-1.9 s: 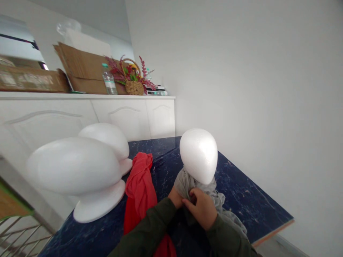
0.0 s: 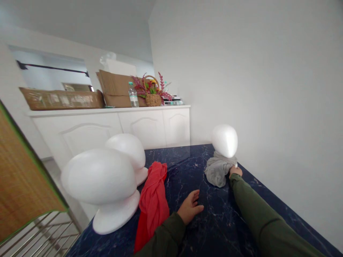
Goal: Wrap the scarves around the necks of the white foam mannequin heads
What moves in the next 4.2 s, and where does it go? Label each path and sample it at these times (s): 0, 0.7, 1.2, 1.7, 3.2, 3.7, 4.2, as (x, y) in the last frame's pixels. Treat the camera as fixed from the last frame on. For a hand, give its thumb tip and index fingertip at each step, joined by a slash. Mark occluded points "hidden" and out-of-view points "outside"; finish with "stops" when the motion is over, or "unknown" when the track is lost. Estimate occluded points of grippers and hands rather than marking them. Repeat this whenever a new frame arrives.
white foam mannequin head: (102, 180) (102, 180) (102, 180) (102, 180) (102, 180) (103, 180) (165, 169)
coral pink scarf: (154, 193) (154, 193) (183, 199) (218, 191) (223, 192) (220, 192) (225, 194)
left hand: (205, 208)/(200, 191) (186, 183)/(187, 181) (167, 172)/(169, 175) (160, 192)/(161, 191) (147, 209)/(141, 219) (123, 204)/(107, 204) (172, 203)/(170, 191)

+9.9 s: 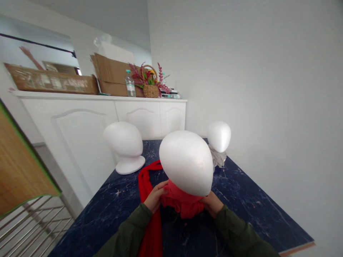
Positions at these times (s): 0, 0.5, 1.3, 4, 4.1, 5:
white foam mannequin head: (186, 163) (241, 151) (248, 155) stops
coral pink scarf: (183, 203) (222, 174) (227, 174) stops
bright red scarf: (151, 220) (151, 220) (152, 213) outside outside (168, 213)
left hand: (169, 192)/(174, 179) (165, 182)/(164, 175) (152, 187)/(157, 177) outside/(167, 240) outside (99, 213)/(106, 205)
right hand: (196, 199)/(193, 185) (231, 183)/(233, 181) (225, 194)/(243, 185) outside outside (233, 241)/(222, 234)

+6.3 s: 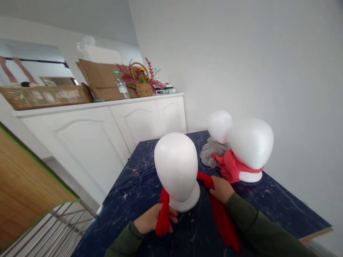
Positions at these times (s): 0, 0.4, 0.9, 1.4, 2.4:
white foam mannequin head: (176, 167) (176, 167) (176, 167) (176, 167) (292, 178)
bright red scarf: (210, 187) (189, 214) (183, 210) (181, 210) (262, 216)
left hand: (172, 225)/(177, 215) (198, 219)/(198, 201) (193, 218)/(194, 200) (163, 209)/(169, 193) (251, 206)/(252, 197)
right hand: (210, 188)/(210, 182) (189, 201)/(187, 195) (188, 223)/(190, 208) (209, 197)/(206, 197) (296, 210)/(286, 205)

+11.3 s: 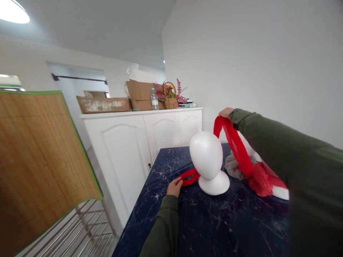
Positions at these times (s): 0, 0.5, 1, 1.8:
bright red scarf: (232, 139) (222, 147) (207, 160) (198, 220)

